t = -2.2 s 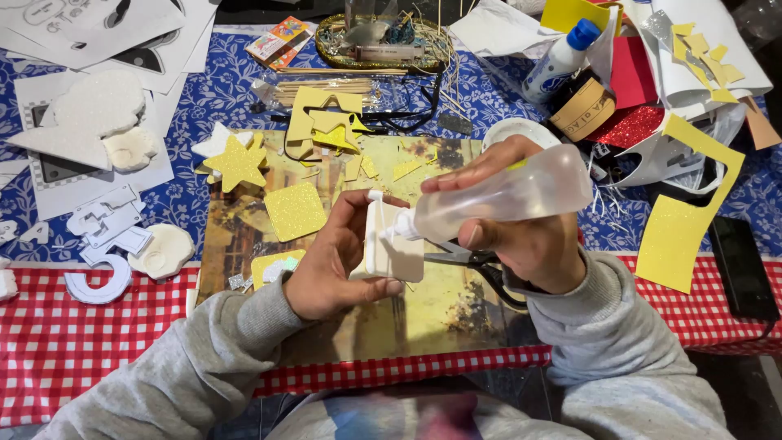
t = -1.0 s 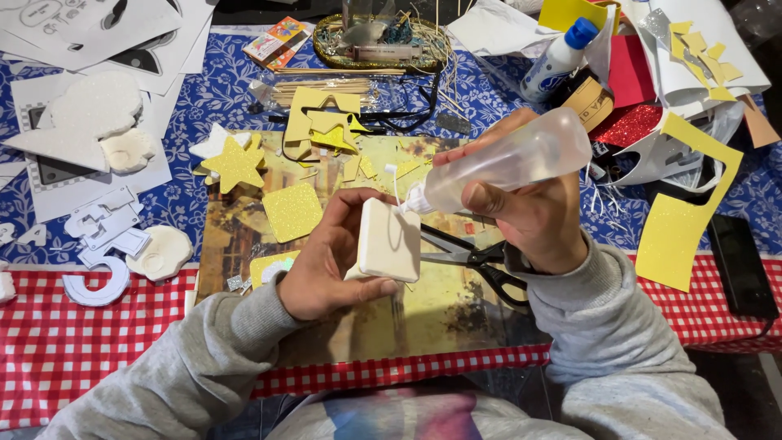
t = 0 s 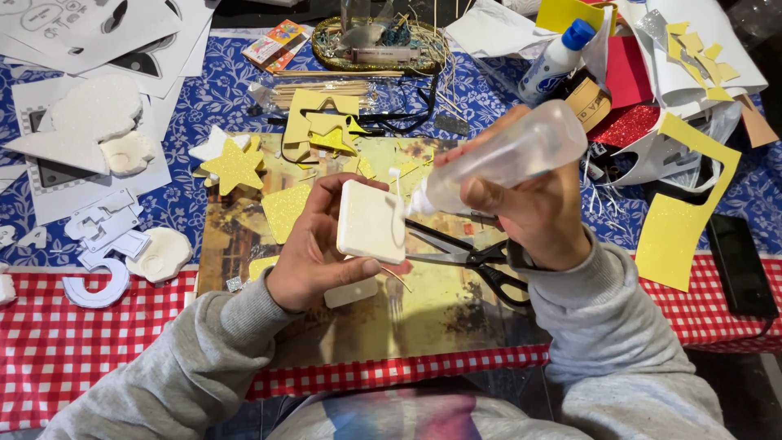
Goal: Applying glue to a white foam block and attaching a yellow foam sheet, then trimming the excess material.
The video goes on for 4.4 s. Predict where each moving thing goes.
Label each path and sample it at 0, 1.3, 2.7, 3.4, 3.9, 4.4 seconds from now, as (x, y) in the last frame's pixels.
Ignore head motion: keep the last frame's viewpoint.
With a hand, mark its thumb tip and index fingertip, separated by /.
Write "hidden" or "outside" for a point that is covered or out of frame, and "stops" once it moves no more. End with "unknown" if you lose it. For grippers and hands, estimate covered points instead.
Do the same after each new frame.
clear plastic glue bottle: (503, 159) (495, 194) (502, 168) (499, 188) (490, 208) (512, 166)
white square foam block: (371, 222) (384, 235) (376, 226) (382, 230) (384, 235) (373, 223)
left hand: (376, 265)/(363, 181) (387, 280)/(378, 195) (380, 269)/(371, 188) (387, 276)/(376, 189) (390, 284)/(382, 196) (380, 266)/(368, 183)
right hand: (469, 190)/(473, 153) (458, 231)/(463, 197) (465, 205)/(473, 159) (456, 221)/(463, 179) (449, 244)/(445, 200) (467, 200)/(478, 148)

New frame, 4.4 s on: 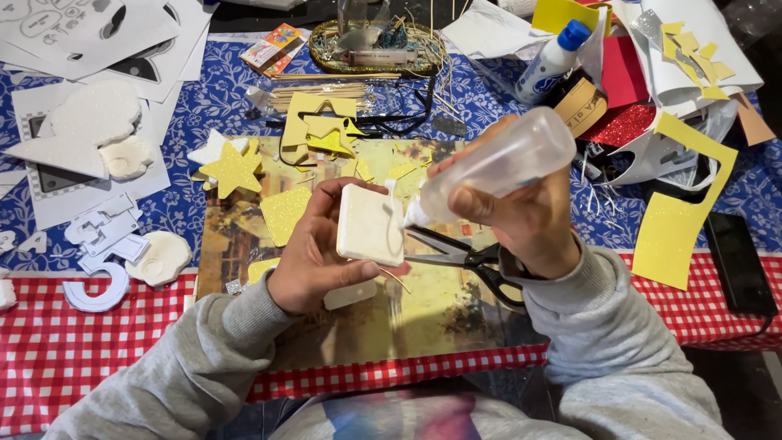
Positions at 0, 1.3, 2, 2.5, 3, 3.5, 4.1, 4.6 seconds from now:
clear plastic glue bottle: (494, 165) (488, 158) (486, 90) (493, 80) (487, 87) (497, 90) stops
white square foam block: (370, 225) (383, 242) (336, 191) (284, 158) (274, 151) (270, 146) (276, 148) (282, 152)
yellow glitter foam square: (285, 215) (285, 215) (285, 215) (285, 215) (285, 215) (285, 215) (290, 223) (371, 152)
left hand: (377, 267)/(365, 185) (388, 290)/(379, 201) (342, 234)/(319, 151) (290, 205)/(262, 113) (281, 197)/(249, 105) (274, 189)/(243, 106) (283, 193)/(251, 103) (288, 199)/(259, 108)
right hand: (462, 201)/(472, 149) (456, 190)/(466, 150) (510, 78)/(497, 73) (487, 94)/(493, 90) (486, 88)/(484, 70) (324, 203)/(323, 181) (298, 231)/(278, 176) (387, 131)/(380, 124)

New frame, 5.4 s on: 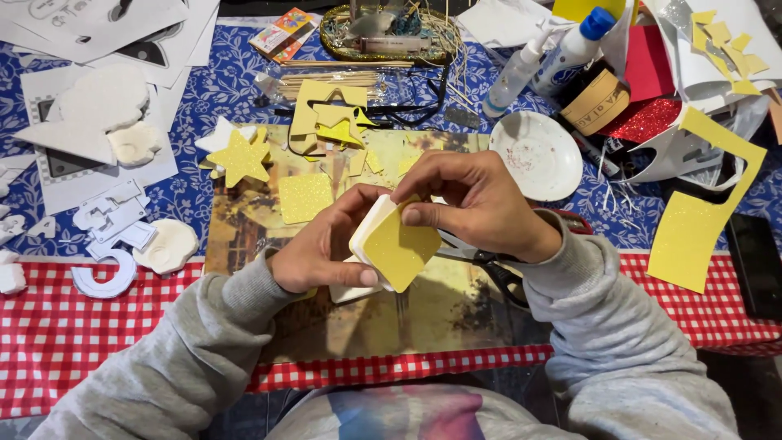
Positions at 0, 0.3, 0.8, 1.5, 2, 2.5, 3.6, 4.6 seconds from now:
white square foam block: (379, 237) (379, 241) (359, 218) (361, 217) (362, 217) (376, 232) (381, 222) (377, 223)
yellow glitter foam square: (402, 244) (393, 247) (356, 216) (364, 216) (368, 216) (388, 230) (392, 222) (393, 231)
left hand: (374, 281)/(397, 201) (374, 282)/(397, 201) (354, 253)/(370, 177) (364, 256)/(373, 176) (362, 255)/(369, 172) (386, 273)/(368, 183) (381, 299)/(349, 146) outside/(27, 221)
right hand: (408, 217)/(397, 199) (397, 223)/(397, 204) (399, 316)/(383, 207) (387, 325)/(378, 210) (382, 329)/(376, 212) (411, 319)/(390, 200) (403, 228)/(396, 156) (395, 235)/(387, 167)

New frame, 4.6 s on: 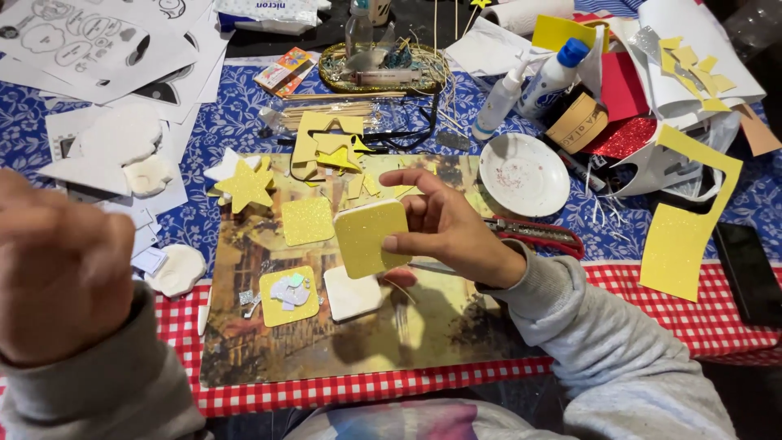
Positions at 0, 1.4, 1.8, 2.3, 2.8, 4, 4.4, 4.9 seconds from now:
white square foam block: (371, 236) (369, 224) (369, 227) (368, 225) (365, 221) (354, 227) (354, 225) (366, 221)
yellow glitter foam square: (371, 240) (369, 227) (369, 229) (368, 227) (365, 222) (353, 230) (353, 230) (366, 227)
left hand: (15, 237)/(49, 242) (370, 237)/(363, 190) (370, 239)/(366, 195) (370, 239)/(360, 185) (364, 232)/(334, 163) (361, 237)/(349, 184) (364, 238)/(338, 173) (350, 234)/(301, 171)
right hand: (388, 247)/(380, 182) (391, 220)/(382, 195) (392, 217)/(383, 199) (391, 215)/(388, 183) (389, 220)/(392, 170) (389, 230)/(381, 174) (393, 230)/(381, 169) (398, 226)/(402, 174)

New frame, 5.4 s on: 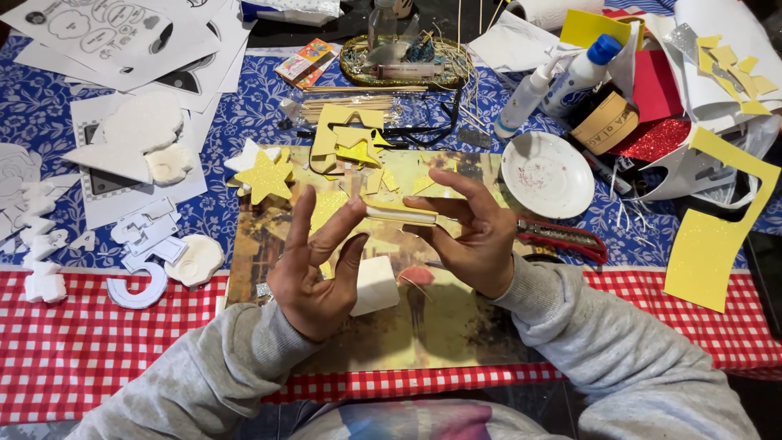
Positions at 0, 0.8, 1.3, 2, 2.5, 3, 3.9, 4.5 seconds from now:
white square foam block: (400, 214) (383, 233) (373, 234) (376, 239) (377, 239) (391, 241) (386, 226) (388, 223)
yellow glitter foam square: (400, 220) (384, 239) (376, 243) (378, 249) (380, 247) (391, 247) (391, 228) (394, 222)
left hand: (361, 241)/(312, 193) (373, 246)/(340, 180) (356, 244)/(331, 200) (362, 252)/(337, 199) (388, 268)/(338, 198) (376, 252)/(346, 189) (375, 263)/(361, 191) (258, 231)/(289, 221)
right hand: (418, 223)/(434, 171) (405, 233)/(418, 183) (397, 275)/(410, 188) (379, 304)/(412, 201) (380, 301)/(412, 203) (397, 258)/(402, 219) (414, 224)/(389, 215) (414, 220)/(387, 225)

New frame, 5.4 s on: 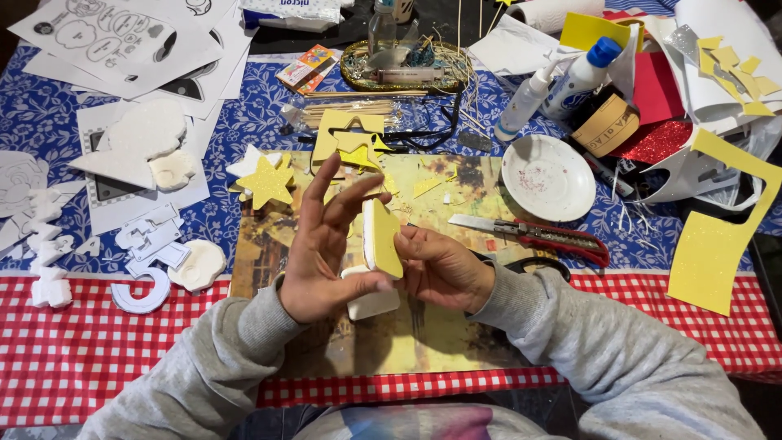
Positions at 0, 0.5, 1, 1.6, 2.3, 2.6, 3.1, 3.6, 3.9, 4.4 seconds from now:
white square foam block: (379, 238) (379, 236) (373, 228) (374, 224) (357, 224) (367, 227) (387, 215) (387, 219) (388, 214) (391, 221)
yellow glitter foam square: (386, 238) (386, 236) (379, 228) (380, 221) (357, 228) (368, 232) (389, 222) (389, 225) (389, 220) (394, 226)
left hand: (388, 285)/(334, 157) (385, 278)/(339, 159) (382, 271)/(339, 150) (359, 247)/(365, 158) (356, 223)/(346, 209) (373, 232)/(363, 204) (367, 235)/(367, 200) (366, 232)/(364, 206) (368, 239)/(365, 198) (366, 246)/(371, 209)
right hand: (403, 233)/(373, 233) (404, 230)/(375, 233) (414, 225)/(382, 236) (407, 238)/(380, 235) (421, 215)/(399, 209) (396, 236)/(393, 213) (408, 228)/(410, 194) (409, 225)/(410, 203) (412, 220)/(409, 197) (421, 215)/(417, 185)

